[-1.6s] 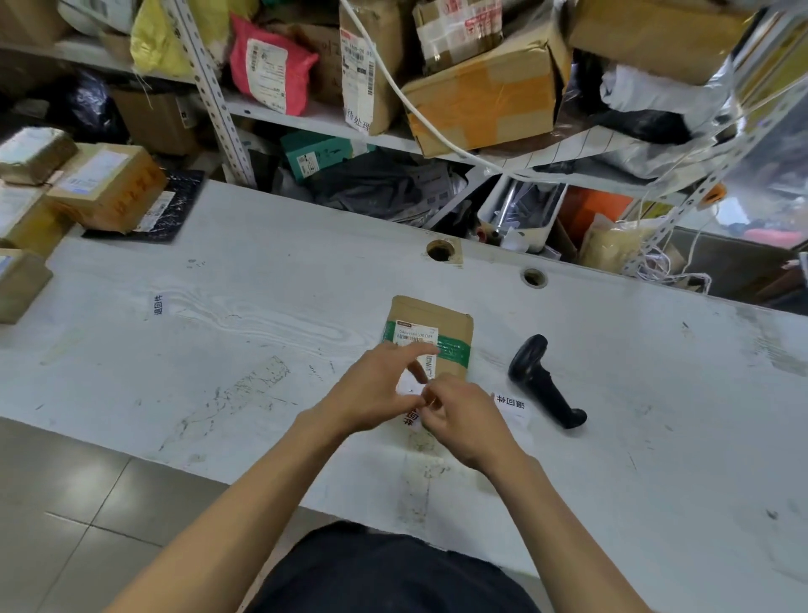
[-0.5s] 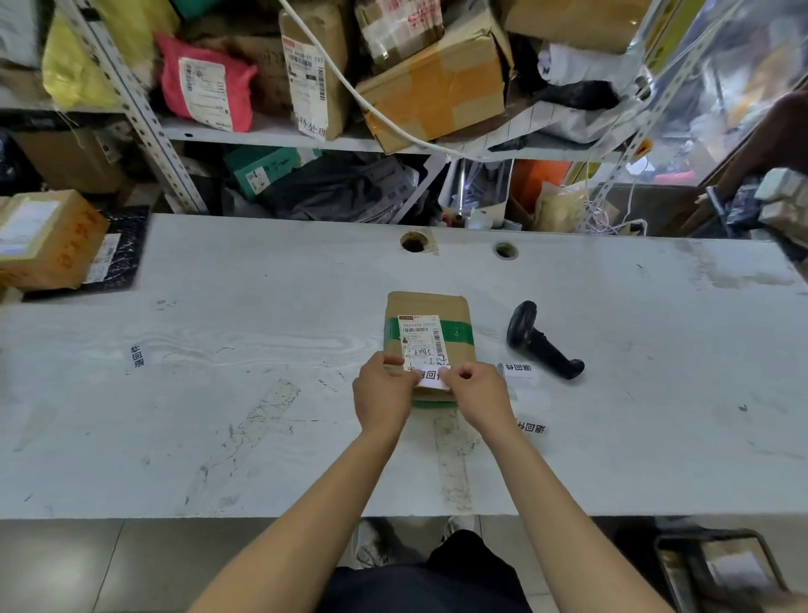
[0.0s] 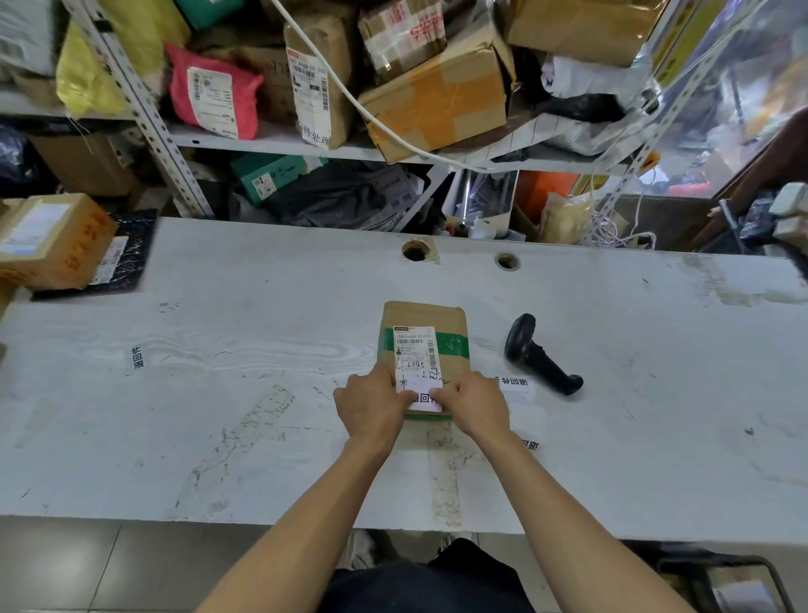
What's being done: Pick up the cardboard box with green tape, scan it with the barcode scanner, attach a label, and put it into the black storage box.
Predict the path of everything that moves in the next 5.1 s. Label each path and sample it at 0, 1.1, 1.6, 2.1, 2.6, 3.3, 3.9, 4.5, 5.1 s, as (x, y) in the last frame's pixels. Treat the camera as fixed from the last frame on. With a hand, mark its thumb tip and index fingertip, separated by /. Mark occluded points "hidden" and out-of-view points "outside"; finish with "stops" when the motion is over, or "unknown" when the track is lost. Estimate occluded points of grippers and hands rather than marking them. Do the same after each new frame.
cardboard box with green tape: (424, 356) (549, 311) outside outside outside outside outside outside outside
white printed label: (423, 399) (546, 355) outside outside outside outside outside outside outside
left hand: (411, 383)/(394, 377) (524, 364)/(529, 259) outside outside outside outside outside outside outside
right hand: (433, 391)/(455, 405) (539, 377)/(593, 294) outside outside outside outside outside outside outside

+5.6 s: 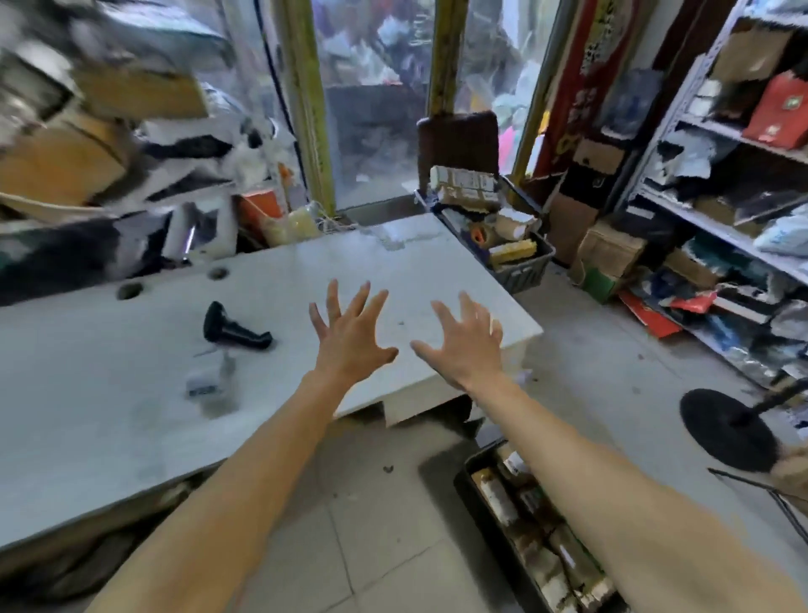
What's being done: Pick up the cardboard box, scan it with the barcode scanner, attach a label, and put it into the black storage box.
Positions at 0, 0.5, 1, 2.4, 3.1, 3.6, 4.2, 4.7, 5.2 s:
flat brown cardboard box: hidden outside outside outside outside outside outside (32, 387) (125, 328)
left hand: (398, 346)/(383, 286) outside outside outside outside outside outside outside/(9, 344) (93, 319)/(87, 303)
right hand: (414, 340)/(436, 300) outside outside outside outside outside outside outside/(47, 350) (192, 319)/(214, 312)

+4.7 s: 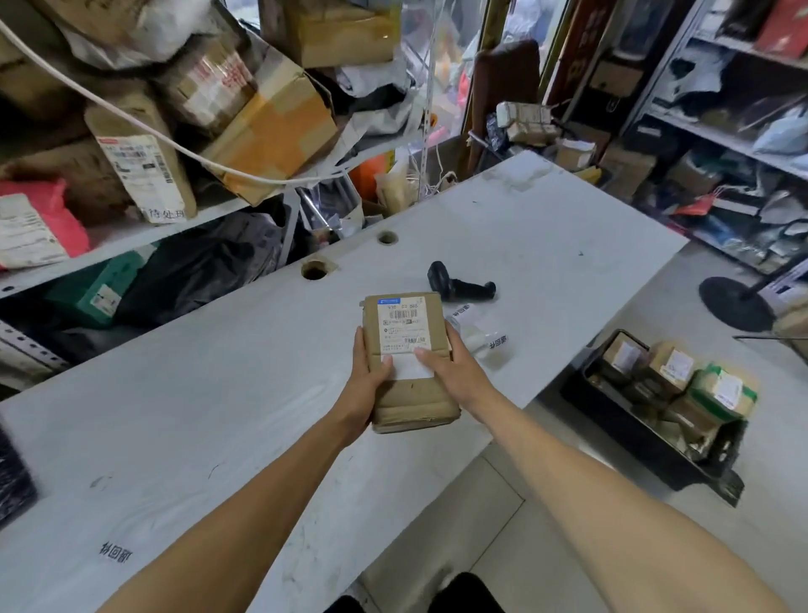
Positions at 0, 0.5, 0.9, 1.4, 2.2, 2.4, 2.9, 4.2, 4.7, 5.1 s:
flat brown cardboard box: (408, 360) (413, 290) (392, 319) (397, 304) (387, 300) (386, 302) (406, 330) (399, 340) stops
black barcode scanner: (457, 286) (446, 284) (442, 288) (428, 250) (446, 244) (448, 242) (442, 254) (452, 278) stops
roll of white labels: (477, 331) (477, 331) (477, 331) (477, 331) (477, 331) (477, 331) (477, 331) (478, 328) (487, 317) (486, 310)
left hand: (395, 354)/(369, 325) (398, 290)/(369, 277) (378, 318)/(344, 311) (388, 307)/(342, 302) (382, 297)/(336, 293) (381, 298)/(335, 295) (401, 323)/(359, 323) (492, 335)/(482, 337) (479, 308)/(485, 311) (485, 313)/(490, 305)
right hand: (411, 350)/(424, 320) (462, 276)/(464, 268) (461, 289)/(456, 286) (440, 243)/(432, 249) (453, 224)/(440, 247) (453, 223)/(439, 245) (436, 255)/(441, 256) (499, 326)/(494, 314) (500, 319)/(496, 307) (494, 303)/(493, 301)

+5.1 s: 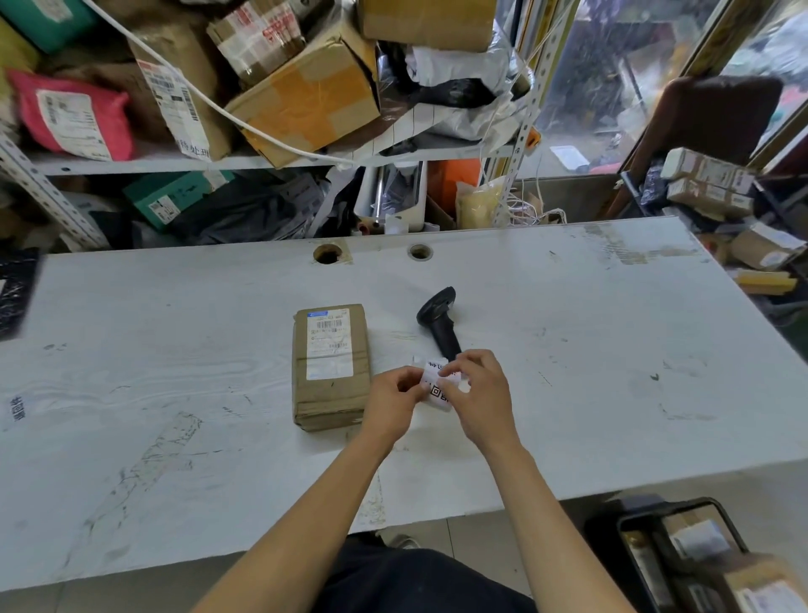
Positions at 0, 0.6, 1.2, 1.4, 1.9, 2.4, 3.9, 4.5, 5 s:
roll of white labels: (437, 383) (424, 380) stops
white printed label: hidden hidden (511, 354) (479, 350) (334, 351) (314, 367) (310, 357) (323, 381) (329, 397)
left hand: (425, 385)/(435, 380) (416, 377)/(428, 370) (405, 380)/(409, 362) (404, 361)/(409, 346) (318, 349)/(324, 346) (294, 362)/(293, 354) (297, 363)/(298, 357) (303, 377)/(307, 388) (316, 389)/(288, 401)
right hand: (439, 380)/(438, 377) (429, 371)/(430, 373) (502, 347)/(497, 347) (468, 341)/(468, 344) (325, 368)/(345, 334) (325, 362)/(325, 368) (327, 360)/(329, 366) (332, 374)/(339, 387) (335, 386)/(348, 387)

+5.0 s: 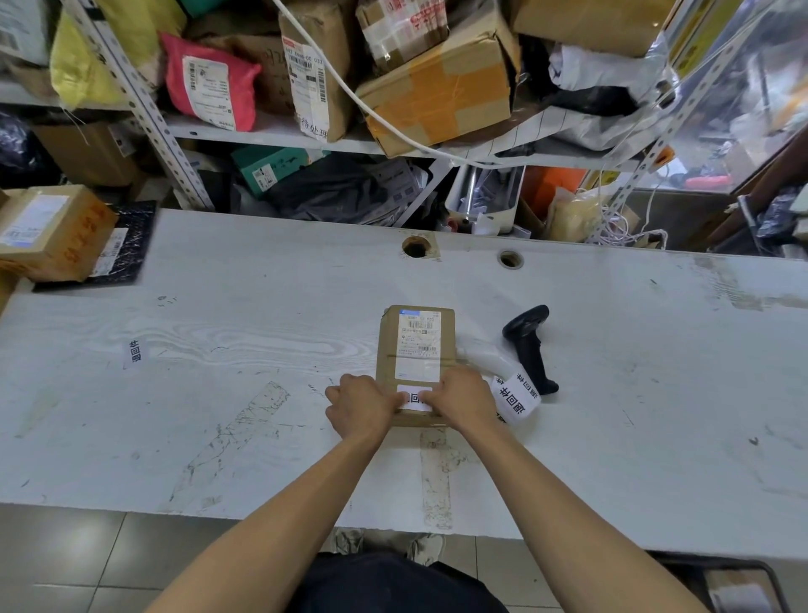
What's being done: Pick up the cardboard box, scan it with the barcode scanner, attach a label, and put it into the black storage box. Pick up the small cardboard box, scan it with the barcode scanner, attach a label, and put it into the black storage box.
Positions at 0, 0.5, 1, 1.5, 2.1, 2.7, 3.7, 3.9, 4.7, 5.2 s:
flat brown cardboard box: (417, 363) (417, 361) (424, 333) (544, 344) outside outside outside outside outside outside
white printed label: (414, 399) (414, 396) (416, 367) (523, 379) outside outside outside outside outside outside
left hand: (403, 389)/(374, 395) (402, 423)/(399, 337) (416, 388)/(392, 300) (517, 401)/(523, 292) outside outside outside outside outside outside
right hand: (422, 391)/(434, 393) (415, 421)/(440, 337) (419, 395)/(456, 312) (513, 404)/(598, 334) outside outside outside outside outside outside

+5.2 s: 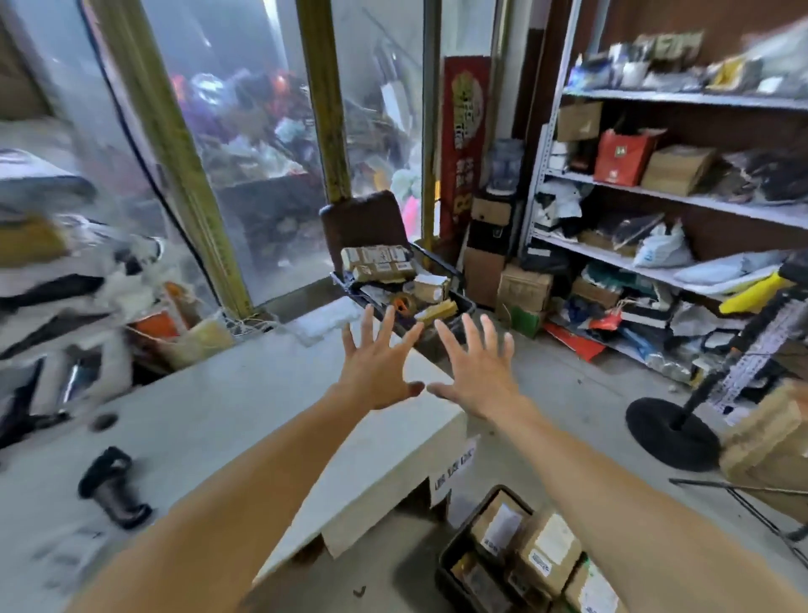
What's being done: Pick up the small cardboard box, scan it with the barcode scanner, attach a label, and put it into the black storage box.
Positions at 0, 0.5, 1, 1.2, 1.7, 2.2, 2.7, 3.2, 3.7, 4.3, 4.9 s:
left hand: (426, 382)/(420, 317) outside unknown
right hand: (426, 379)/(441, 316) outside unknown

